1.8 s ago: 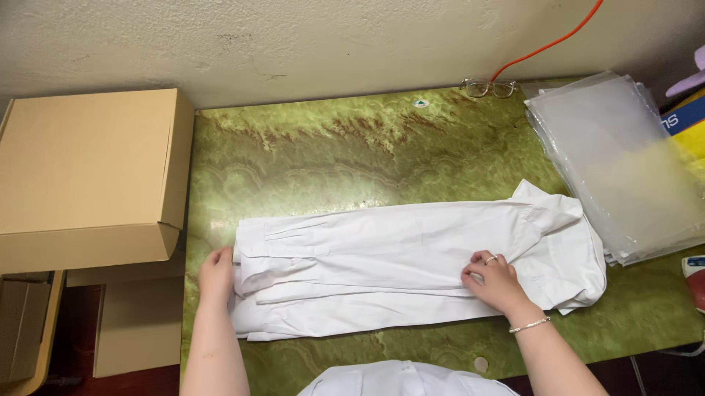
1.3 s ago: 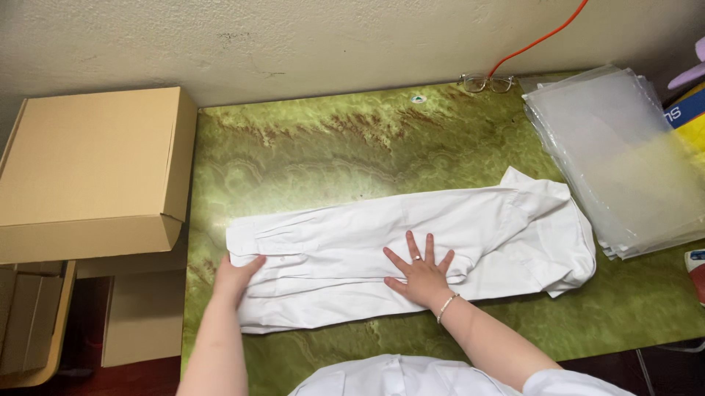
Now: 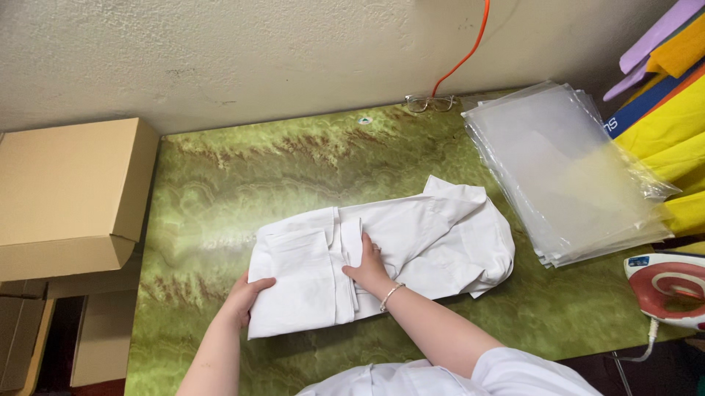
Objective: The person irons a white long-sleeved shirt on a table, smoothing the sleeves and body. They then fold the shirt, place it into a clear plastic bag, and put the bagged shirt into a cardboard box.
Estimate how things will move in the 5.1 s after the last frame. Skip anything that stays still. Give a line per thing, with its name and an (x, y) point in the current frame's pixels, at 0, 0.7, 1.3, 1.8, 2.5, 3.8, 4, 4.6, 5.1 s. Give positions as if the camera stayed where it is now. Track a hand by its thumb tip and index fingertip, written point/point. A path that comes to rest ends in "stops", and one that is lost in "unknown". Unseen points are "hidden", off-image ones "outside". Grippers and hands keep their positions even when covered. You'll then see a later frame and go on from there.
white long-sleeved shirt: (380, 253) (426, 243) (422, 254) (428, 261) (438, 269) (436, 262) (437, 256) (443, 268) (442, 249)
left hand: (279, 279)/(265, 268) (501, 261)/(488, 227) (383, 253)/(354, 247) (402, 248)/(401, 230) (470, 255)/(471, 245) (447, 186)/(451, 187) (452, 188)/(448, 176) (491, 278)/(484, 248) (461, 314)/(468, 272)
right hand: (344, 268)/(363, 232) (486, 228)/(473, 238) (456, 252)/(461, 215) (469, 267)/(477, 234) (470, 215)/(458, 197) (471, 248)/(467, 236) (467, 259)/(460, 244) (473, 251)/(488, 234) (488, 229)/(498, 219)

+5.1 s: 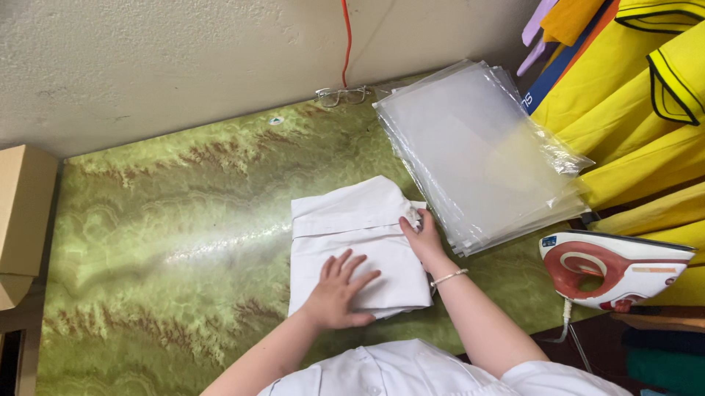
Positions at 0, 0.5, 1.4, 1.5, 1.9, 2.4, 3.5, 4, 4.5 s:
clear plastic zip bag: (480, 154) (480, 154) (480, 154) (480, 154) (476, 154) (478, 160) (230, 286) (134, 335) (119, 325)
left hand: (370, 315)/(376, 270) (382, 293)/(396, 270) (379, 273)/(372, 246) (375, 268)/(368, 242) (370, 263)/(361, 237) (367, 268)/(360, 236) (163, 284)/(171, 262) (202, 335)/(184, 309) (181, 315)/(186, 295)
right hand: (400, 222)/(414, 209) (404, 301)/(406, 250) (443, 239)/(456, 219) (444, 236)/(452, 223) (447, 240)/(450, 230) (462, 254)/(459, 246) (320, 278)/(316, 264) (266, 304)/(265, 289) (266, 300)/(270, 287)

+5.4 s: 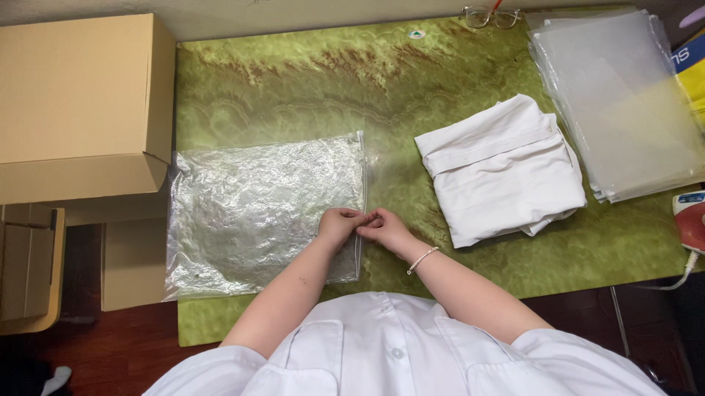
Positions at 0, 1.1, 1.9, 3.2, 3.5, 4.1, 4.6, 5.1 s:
white long-sleeved shirt: (501, 171) (501, 171) (491, 189) (443, 188) (435, 193) (434, 190) (422, 187) (407, 187)
clear plastic zip bag: (267, 215) (306, 224) (318, 230) (337, 211) (335, 211) (328, 202) (331, 220) (315, 190)
left hand: (368, 218)/(364, 216) (381, 222)/(383, 200) (398, 217)/(392, 197) (416, 226)/(416, 197) (406, 247)/(413, 206) (384, 241)/(377, 216) (411, 242)/(400, 210) (386, 234)/(393, 201)
right hand: (358, 230)/(364, 219) (434, 228)/(429, 195) (469, 227)/(440, 228) (400, 213)/(389, 214) (489, 194)/(503, 179) (475, 193)/(462, 188) (466, 176)/(449, 184) (434, 198)/(423, 211)

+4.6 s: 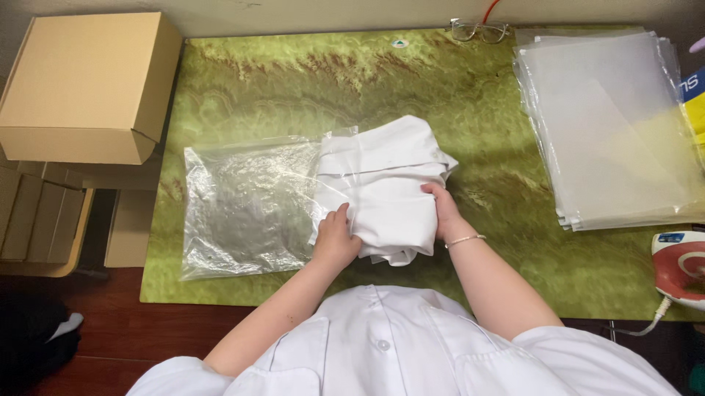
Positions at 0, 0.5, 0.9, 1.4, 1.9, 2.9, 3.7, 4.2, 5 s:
white long-sleeved shirt: (380, 190) (367, 188) (371, 188) (418, 127) (300, 194) (279, 205) (297, 212) (312, 201) (304, 188)
clear plastic zip bag: (268, 206) (266, 179) (267, 197) (325, 159) (377, 150) (360, 160) (377, 161) (363, 137) (316, 116)
left hand: (350, 239)/(348, 208) (336, 230)/(348, 199) (349, 228)/(353, 204) (378, 149)/(403, 154) (298, 165)/(332, 168) (266, 214)/(267, 212) (273, 186)/(276, 168) (284, 167)/(278, 151) (261, 192)/(249, 180)
right hand: (414, 182)/(404, 189) (387, 202)/(380, 214) (393, 205)/(383, 205) (384, 169)/(398, 163) (279, 241)/(285, 217) (295, 186)/(299, 186) (289, 166)/(282, 164) (293, 174)/(288, 170) (363, 200)/(365, 195)

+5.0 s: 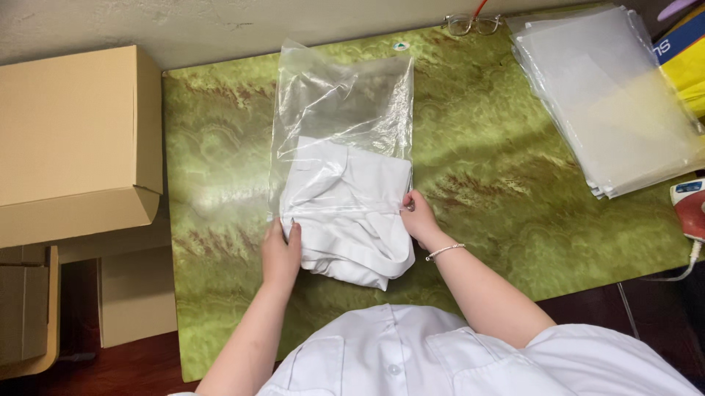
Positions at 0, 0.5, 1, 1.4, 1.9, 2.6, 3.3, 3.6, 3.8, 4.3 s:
white long-sleeved shirt: (347, 211) (348, 200) (340, 166) (372, 170) (395, 175) (373, 112) (366, 115) (367, 116) (367, 116) (365, 122)
clear plastic zip bag: (344, 134) (354, 133) (367, 133) (389, 139) (392, 146) (383, 138) (375, 144) (379, 149) stops
left hand: (305, 226)/(284, 215) (374, 256)/(394, 224) (379, 173)/(378, 149) (404, 226)/(420, 200) (365, 235)/(357, 212) (365, 244)/(374, 222) (341, 246)/(338, 222) (333, 245)/(325, 235) (341, 246)/(338, 246) (342, 253)/(341, 247)
right hand: (403, 211)/(403, 206) (406, 217)/(402, 207) (399, 215)/(391, 209) (430, 221)/(431, 212) (399, 230)/(418, 231) (353, 165)/(367, 159) (383, 172)/(399, 154) (366, 256)/(365, 258) (344, 250)/(347, 258) (339, 253)/(343, 254)

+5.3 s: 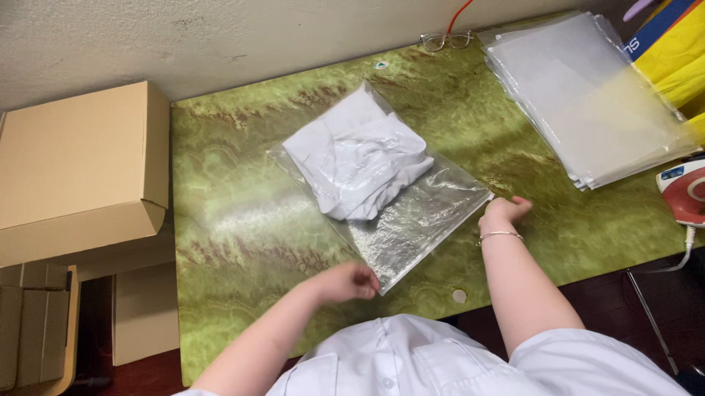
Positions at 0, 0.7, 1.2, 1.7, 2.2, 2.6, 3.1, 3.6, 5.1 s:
white long-sleeved shirt: (356, 154) (356, 207) (354, 211) (365, 222) (379, 239) (396, 202) (400, 95) (400, 177) (396, 178)
clear plastic zip bag: (377, 185) (387, 199) (386, 195) (391, 198) (392, 212) (411, 171) (418, 96) (406, 176) (391, 181)
left hand: (371, 289)/(372, 279) (393, 227)/(387, 200) (367, 205)/(358, 182) (377, 216)/(361, 196) (363, 152)/(350, 151) (358, 116)/(351, 121) (354, 136)/(348, 135) (359, 210)/(353, 210) (98, 227)/(130, 243)
right hand: (497, 200)/(509, 195) (447, 212)/(437, 194) (372, 218)/(379, 188) (391, 216)/(385, 187) (446, 192)/(465, 192) (468, 130)/(476, 129) (477, 111)/(480, 104) (469, 172)/(469, 172) (392, 234)/(362, 204)

